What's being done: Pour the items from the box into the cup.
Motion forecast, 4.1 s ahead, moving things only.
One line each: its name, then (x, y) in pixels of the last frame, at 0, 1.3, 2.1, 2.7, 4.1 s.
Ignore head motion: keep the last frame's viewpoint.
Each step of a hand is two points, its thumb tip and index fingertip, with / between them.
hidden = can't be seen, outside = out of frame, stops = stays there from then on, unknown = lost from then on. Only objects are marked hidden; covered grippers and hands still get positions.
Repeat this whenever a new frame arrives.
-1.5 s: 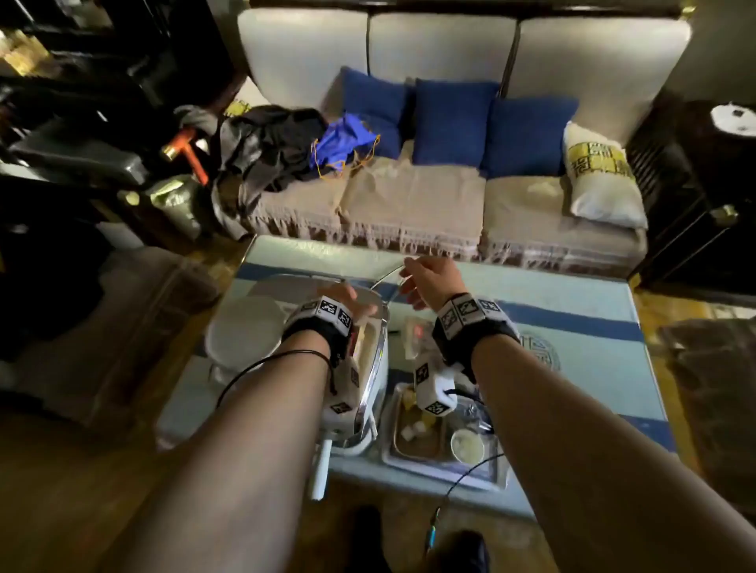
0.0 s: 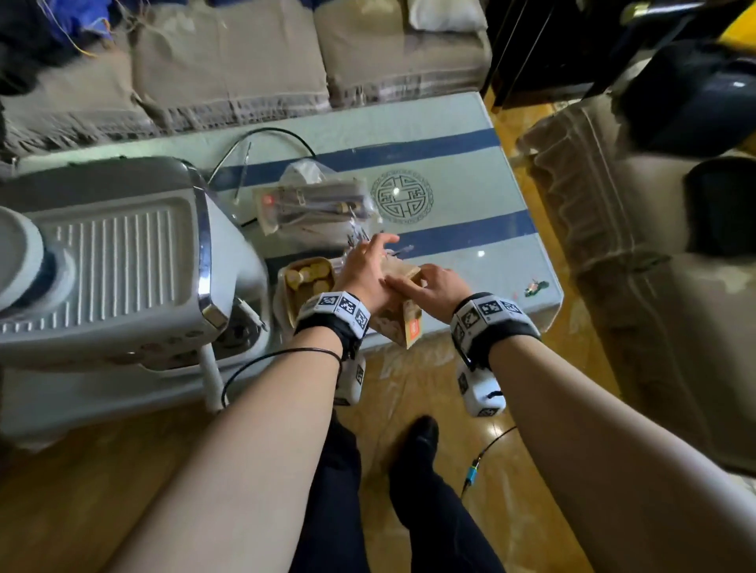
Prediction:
sugar cube box: (399, 307) (400, 298) (411, 314) (414, 299) (440, 314)
left hand: (397, 282)/(395, 239) (350, 265)/(343, 258) (367, 278)/(373, 270) (369, 271)/(375, 260) (390, 273)/(396, 273)
right hand: (387, 276)/(410, 295) (382, 289)/(410, 275) (382, 295)/(417, 293) (385, 278)/(418, 275) (412, 296)/(446, 289)

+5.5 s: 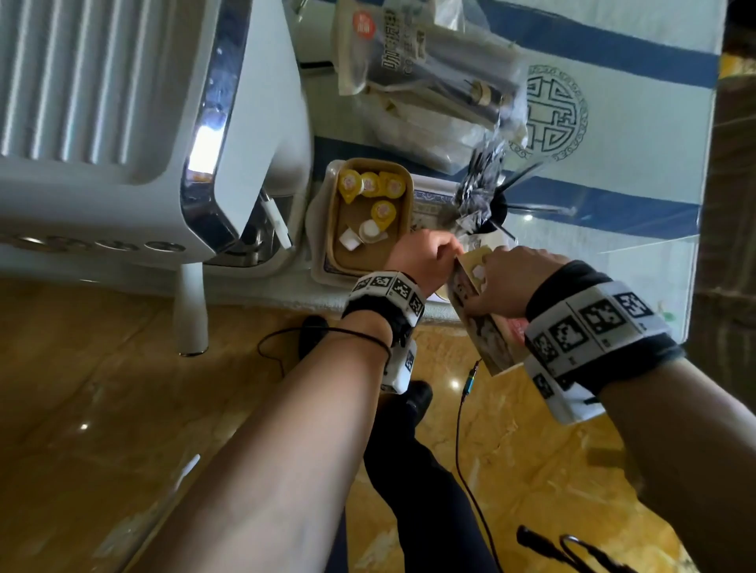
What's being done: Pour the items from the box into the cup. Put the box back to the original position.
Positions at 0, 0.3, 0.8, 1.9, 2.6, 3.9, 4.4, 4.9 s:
sugar cube box: (488, 313) (538, 326) (580, 342) hidden hidden hidden outside (277, 76)
left hand: (451, 249)/(461, 259) (497, 254)/(498, 272) (561, 269)/(548, 292) unknown
right hand: (453, 293)/(487, 274) (507, 308)/(538, 288) (552, 322)/(583, 316) unknown

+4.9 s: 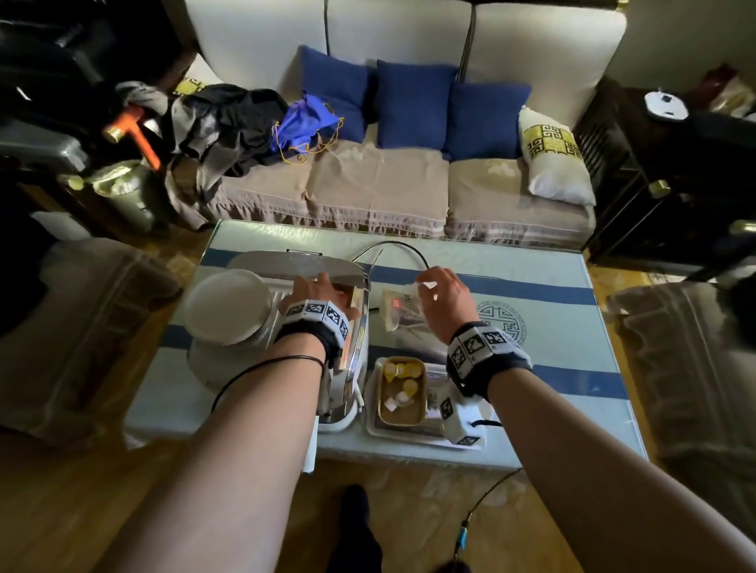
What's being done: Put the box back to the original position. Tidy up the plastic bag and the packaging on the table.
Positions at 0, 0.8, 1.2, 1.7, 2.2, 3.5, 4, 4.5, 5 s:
sugar cube box: (343, 304) (117, 439) stops
plastic pack of coffee stirrers: (406, 313) (406, 313) (406, 313) (404, 356) (435, 395) (462, 425) (395, 331) (428, 315) (439, 309)
bunch of wrapped black stirrers: hidden hidden hidden hidden hidden (490, 366) (475, 413) (465, 392) hidden
left hand: (358, 312)/(320, 283) (305, 283)/(307, 289) (269, 323)/(269, 328) (345, 335)/(336, 310) (389, 355)/(391, 349) (410, 301)/(403, 264) (349, 304)/(324, 288) (381, 286)/(357, 279) (412, 279)/(402, 275)
right hand: (424, 284)/(418, 284) (390, 289)/(385, 288) (376, 312)/(375, 315) (447, 362)/(442, 359) (477, 397)/(471, 396) (521, 302)/(524, 324) (479, 385)/(485, 385) (471, 380)/(470, 383) (444, 394)/(449, 372)

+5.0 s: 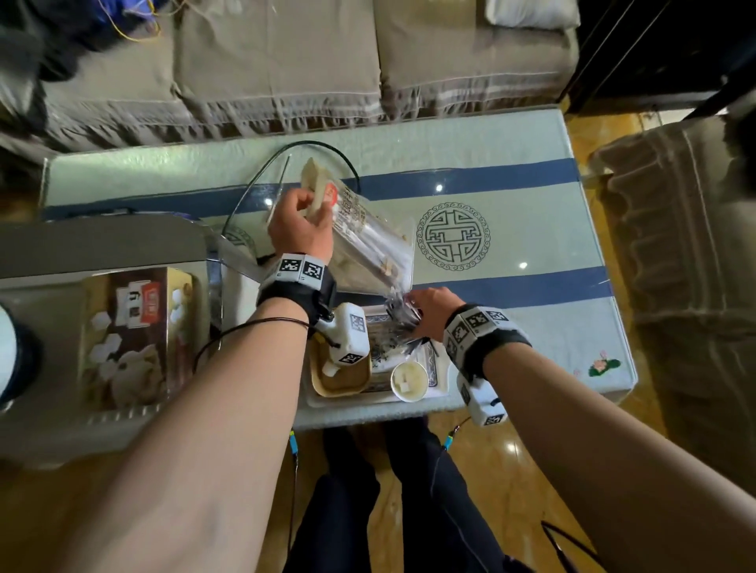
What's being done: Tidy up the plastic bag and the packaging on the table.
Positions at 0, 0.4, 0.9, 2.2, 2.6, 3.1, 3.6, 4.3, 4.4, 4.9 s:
plastic pack of coffee stirrers: (360, 227) (398, 224) (457, 223) (537, 468) (537, 468) (537, 468) (537, 468) (537, 468) (537, 468) (362, 244)
clear plastic bag of creamer cups: (354, 269) (354, 269) (354, 269) (317, 266) (229, 275) (308, 288) (295, 274) (267, 232) stops
small white creamer cups: hidden hidden hidden hidden hidden hidden hidden (239, 226) (243, 237) (282, 313)
left hand: (327, 201)/(313, 200) (399, 187)/(383, 195) (324, 189)/(325, 202) (360, 263)/(352, 244) (277, 281)/(278, 271) (345, 301)/(340, 283) (317, 288)/(313, 283) (265, 233)/(242, 210) (270, 247)/(255, 226) (311, 328)/(293, 311)
right hand: (411, 333)/(412, 305) (381, 275)/(419, 196) (478, 243)/(480, 198) (402, 274)/(418, 259) (341, 295)/(360, 272) (390, 299)/(401, 287) (388, 283)/(397, 276) (351, 205)/(367, 208) (354, 198)/(368, 207) (402, 212)/(417, 213)

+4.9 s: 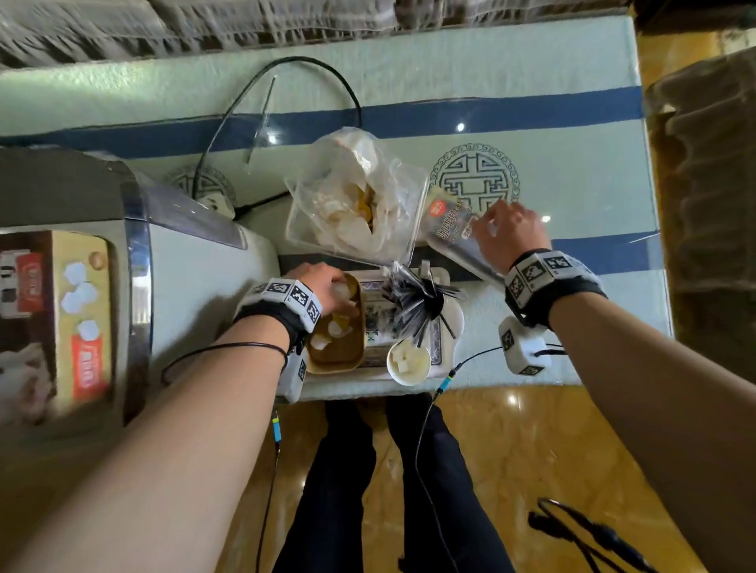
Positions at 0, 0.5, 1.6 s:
plastic pack of coffee stirrers: (463, 236) (486, 242) hidden
small white creamer cups: (340, 291) (322, 316) hidden
left hand: (363, 310)/(345, 291) (325, 227)/(301, 260) unknown
right hand: (473, 218)/(483, 222) (477, 278)/(499, 202) unknown

